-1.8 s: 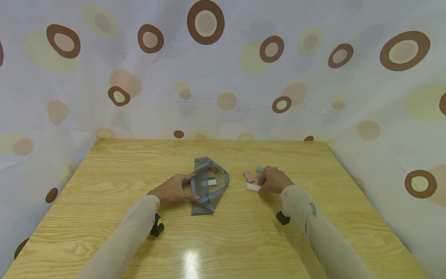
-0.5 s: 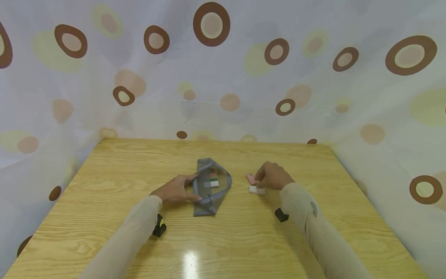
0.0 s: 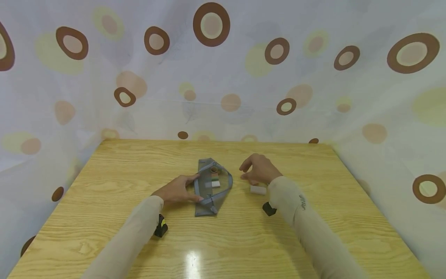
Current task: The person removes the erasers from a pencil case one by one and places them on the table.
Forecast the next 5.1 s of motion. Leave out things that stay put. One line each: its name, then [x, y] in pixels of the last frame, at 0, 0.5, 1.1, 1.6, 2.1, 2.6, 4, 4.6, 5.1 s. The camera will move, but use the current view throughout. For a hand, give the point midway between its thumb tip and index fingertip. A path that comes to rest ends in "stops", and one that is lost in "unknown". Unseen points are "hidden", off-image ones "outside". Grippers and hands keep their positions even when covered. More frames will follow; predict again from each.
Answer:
white eraser: [215, 184] [215, 184] [215, 184] [215, 184] [215, 184] [214, 185] [216, 184] [225, 178] [243, 175]
right hand: [245, 173] [232, 175] [225, 182] [224, 185] [224, 185] [223, 185] [224, 184] [235, 176] [252, 174]

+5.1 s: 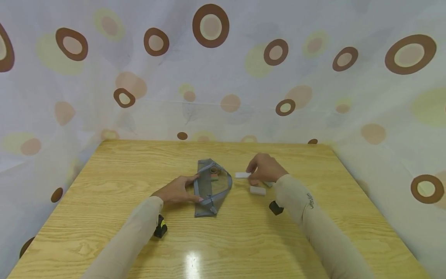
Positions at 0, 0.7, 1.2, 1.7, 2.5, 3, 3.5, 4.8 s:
white eraser: [242, 175] [270, 184] [275, 190] stops
right hand: [251, 175] [277, 184] [283, 191] [284, 194] [284, 193] [284, 193] [283, 189] [222, 178]

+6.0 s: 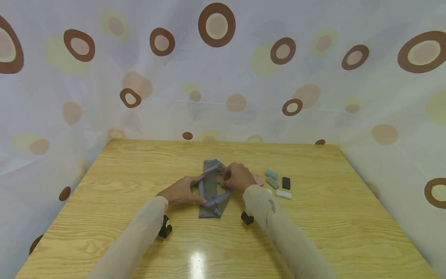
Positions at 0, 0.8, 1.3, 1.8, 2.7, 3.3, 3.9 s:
peach and green eraser: [220, 180] [221, 180] [228, 179] [247, 182] [260, 200] stops
right hand: [226, 180] [226, 181] [237, 178] [255, 181] [270, 201] stops

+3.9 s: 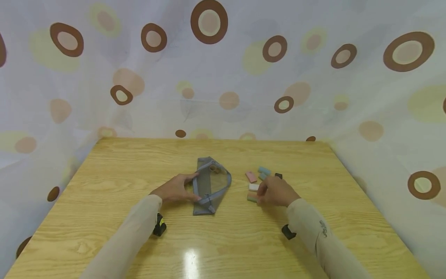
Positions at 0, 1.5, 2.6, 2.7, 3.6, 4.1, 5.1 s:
tan brown eraser: [215, 170] [215, 170] [217, 171] [217, 171] [227, 170] [264, 180] [273, 197]
right hand: [261, 196] [223, 172] [225, 173] [225, 174] [234, 171] [271, 180] [279, 198]

